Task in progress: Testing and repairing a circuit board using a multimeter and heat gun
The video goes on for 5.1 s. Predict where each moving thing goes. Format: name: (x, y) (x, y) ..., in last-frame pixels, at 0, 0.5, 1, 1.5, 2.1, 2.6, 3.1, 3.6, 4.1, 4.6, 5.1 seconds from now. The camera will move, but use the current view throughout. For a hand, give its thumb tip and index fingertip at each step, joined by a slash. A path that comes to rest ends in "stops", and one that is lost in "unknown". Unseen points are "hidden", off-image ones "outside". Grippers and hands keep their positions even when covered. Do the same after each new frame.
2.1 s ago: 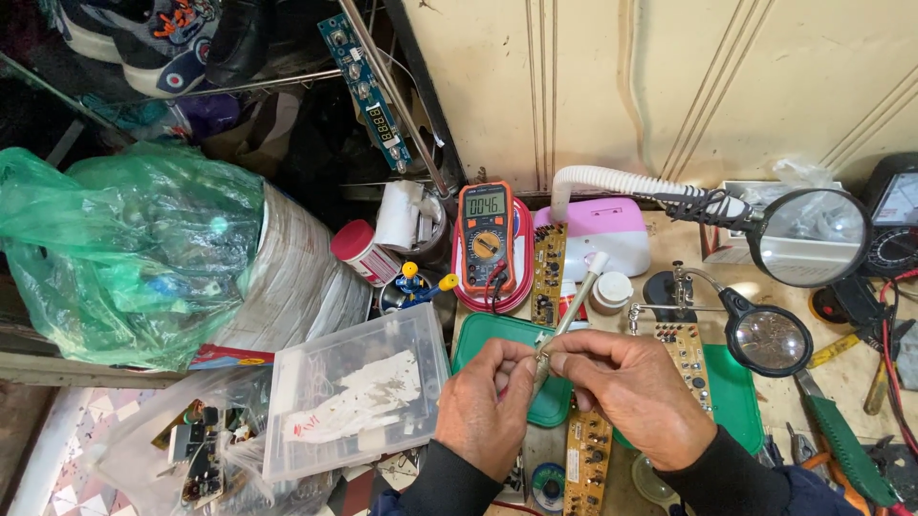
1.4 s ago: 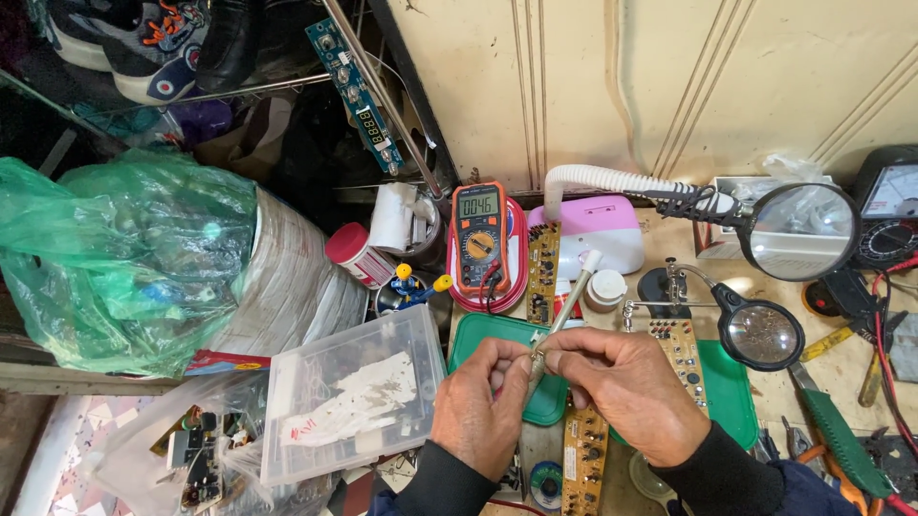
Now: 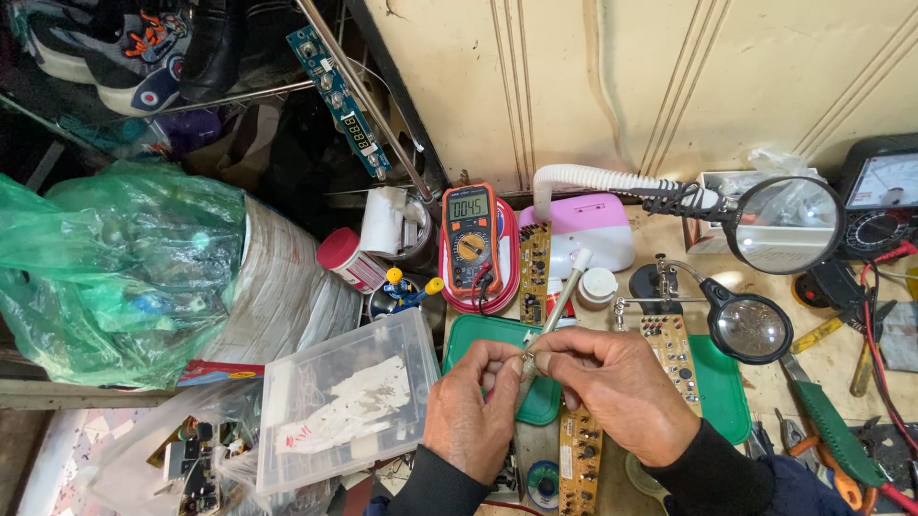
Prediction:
small electronic component: (526, 354) (526, 354) (526, 354) (530, 353) (547, 344) (547, 340) (542, 340) (540, 342) (536, 336) (527, 457) hidden
red multimeter probe: hidden hidden hidden hidden (499, 368) (496, 370) (493, 367) (490, 367) (490, 362) outside hidden
black multimeter probe: hidden hidden hidden hidden (590, 378) (589, 379) (585, 381) (582, 388) (587, 385) outside hidden
left hand: (513, 370)/(517, 368) (514, 370)/(518, 368) (513, 369)/(517, 369) (518, 366)/(524, 365) (546, 362)/(536, 343) (547, 358)/(538, 345) (536, 353)/(532, 346) (536, 354)/(529, 343) (532, 352)/(530, 343) (525, 481)/(527, 456) outside
right hand: (546, 367)/(529, 361) (546, 367)/(530, 359) (547, 366)/(530, 360) (553, 363)/(536, 355) (564, 343)/(550, 328) (561, 348)/(551, 329) (557, 348)/(548, 330) (550, 350)/(541, 330) (558, 344)/(550, 323) outside outside

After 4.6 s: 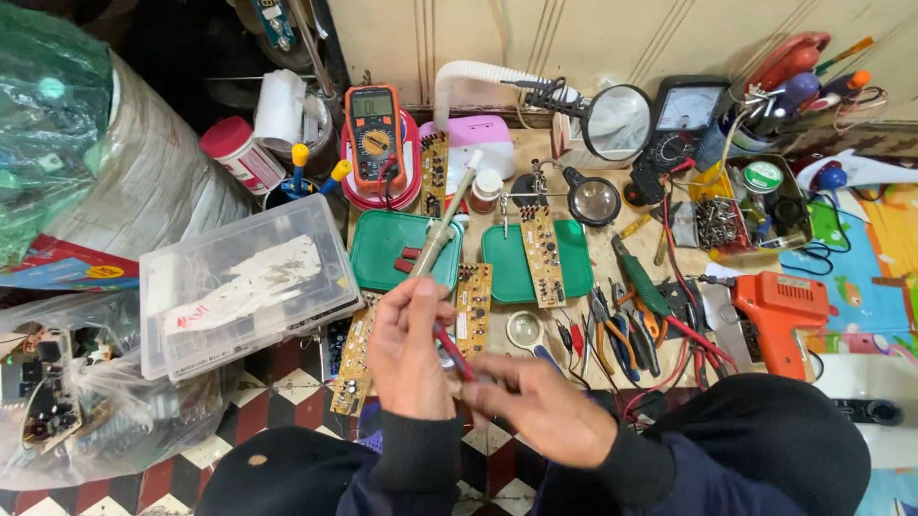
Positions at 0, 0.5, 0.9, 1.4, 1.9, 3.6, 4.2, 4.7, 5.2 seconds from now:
clear plastic parts box: (247, 288) (247, 288) (247, 288) (247, 288) (221, 305) (221, 266) (203, 259) (217, 260) (211, 255)
small electronic component: (427, 278) hidden hidden hidden hidden (87, 187) (70, 194) (84, 214) (57, 222)
left hand: (427, 292)/(428, 283) (138, 469)/(128, 451) (167, 481)/(173, 469) (225, 382)/(232, 378) (225, 378)/(224, 381) (86, 194)/(87, 195) (79, 210)/(74, 210) (85, 228)/(81, 225) (66, 241)/(55, 238)
right hand: (471, 392)/(458, 402) (490, 489)/(484, 464) (388, 359)/(382, 314) (321, 352)/(308, 326) (284, 371)/(258, 367) unknown

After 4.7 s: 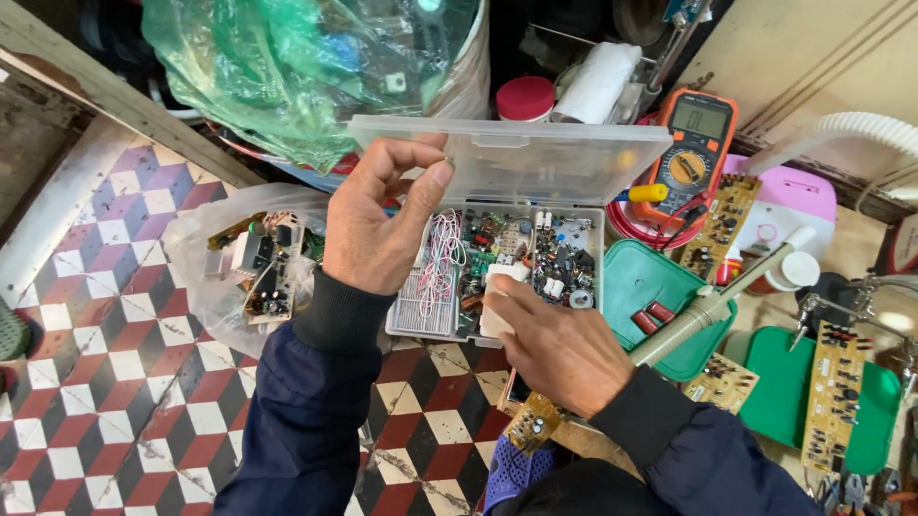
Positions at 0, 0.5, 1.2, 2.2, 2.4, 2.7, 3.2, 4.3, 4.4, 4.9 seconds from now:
clear plastic parts box: (502, 244) (500, 238) (495, 235) (491, 234) (491, 233) (489, 236) (497, 234) (490, 241) (490, 244) (481, 277)
small electronic component: (449, 161) (424, 160) (425, 163) (418, 166) (416, 168) (414, 172) (421, 172) (415, 184) (413, 191) (399, 265)
white block with red and white wires: (440, 251) (440, 251) (425, 252) (479, 234) (498, 236) (506, 232) (446, 227) (428, 250) stops
left hand: (444, 178)/(438, 170) (422, 184)/(412, 175) (418, 184)/(411, 177) (410, 170)/(412, 161) (407, 172)/(408, 164) (405, 174)/(406, 169) (415, 178)/(414, 169) (413, 208)/(406, 197) (410, 212)/(402, 204) (398, 288)/(389, 285)
right hand: (516, 335)/(502, 299) (463, 302)/(462, 270) (452, 266)/(431, 239) (515, 251)/(489, 252) (534, 266)/(513, 260) (524, 282)/(518, 252) (462, 284)/(449, 271) (578, 376)/(571, 339) (587, 404)/(582, 368) outside/(649, 465)

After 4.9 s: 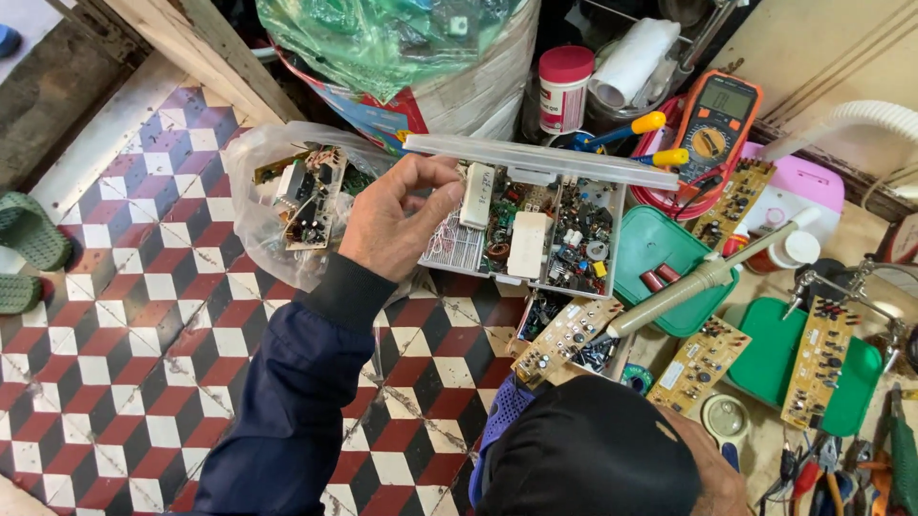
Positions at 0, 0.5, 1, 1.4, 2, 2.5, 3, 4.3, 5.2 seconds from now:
clear plastic parts box: (526, 212) (541, 225) stops
small electronic component: (463, 181) outside outside outside outside outside outside hidden hidden
long tan and green circuit board: (818, 363) (818, 363) (818, 363) (818, 363) (818, 363) (818, 363) (818, 363) (818, 363) (817, 384)
left hand: (460, 201)/(452, 197) outside outside outside outside outside outside (807, 413)/(798, 408) (803, 441)/(802, 369)
right hand: (652, 466)/(656, 414) outside/(768, 497) outside outside outside outside outside outside (853, 412)/(839, 410)

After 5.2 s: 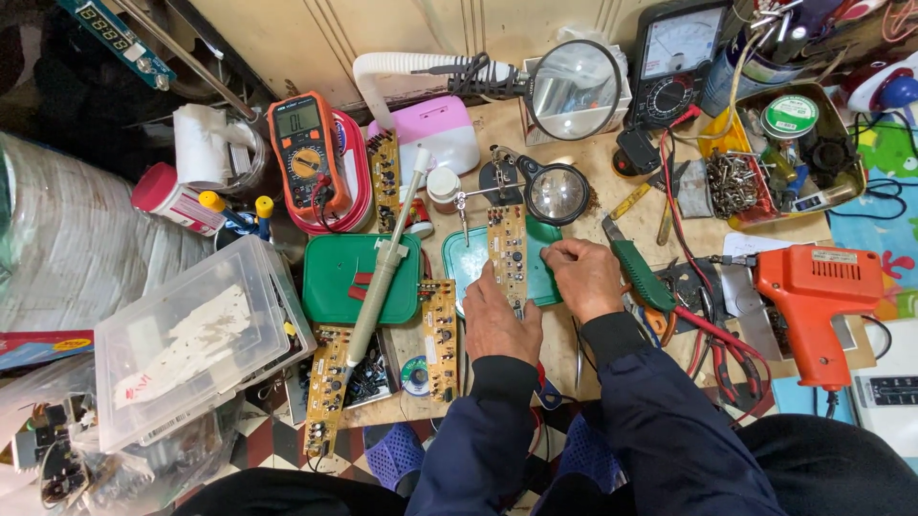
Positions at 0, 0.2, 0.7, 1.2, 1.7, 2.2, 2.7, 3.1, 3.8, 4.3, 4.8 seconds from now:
long tan and green circuit board: (508, 261) (506, 265) (493, 301) (532, 341) (532, 342) (526, 338) (533, 349) (532, 352) (512, 363) (499, 375) (499, 379)
left hand: (530, 308)/(487, 261) (526, 316)/(485, 270) (514, 358)/(472, 307) (543, 405)/(511, 356) (536, 408)/(510, 368) (531, 406)/(516, 376) (534, 417)/(523, 383) (537, 418)/(521, 385) (499, 386)/(511, 372) (484, 389)/(522, 372) (487, 392)/(517, 375)
right hand: (549, 255)/(547, 258) (551, 255)/(548, 258) (564, 261)/(555, 264) (550, 351)/(549, 349) (557, 362)/(555, 363) (553, 366)/(551, 356) (559, 380)/(557, 363) (560, 382)/(558, 364) (523, 425)/(538, 370) (503, 456)/(532, 381) (495, 460)/(518, 388)

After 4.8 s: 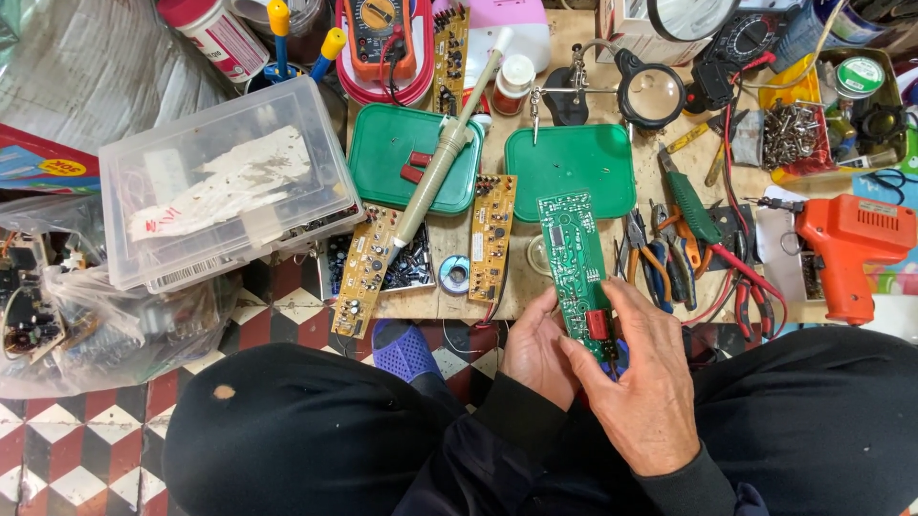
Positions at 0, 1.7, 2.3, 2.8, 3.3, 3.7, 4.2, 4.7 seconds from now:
long tan and green circuit board: (577, 277) hidden (567, 217) (596, 223) (653, 267) (683, 260) (676, 260) (678, 269)
orange soldering gun: (855, 241) (847, 258) outside outside (912, 445) outside outside (890, 453)
right hand: (566, 351)/(607, 281) (838, 283)/(829, 296) outside unknown

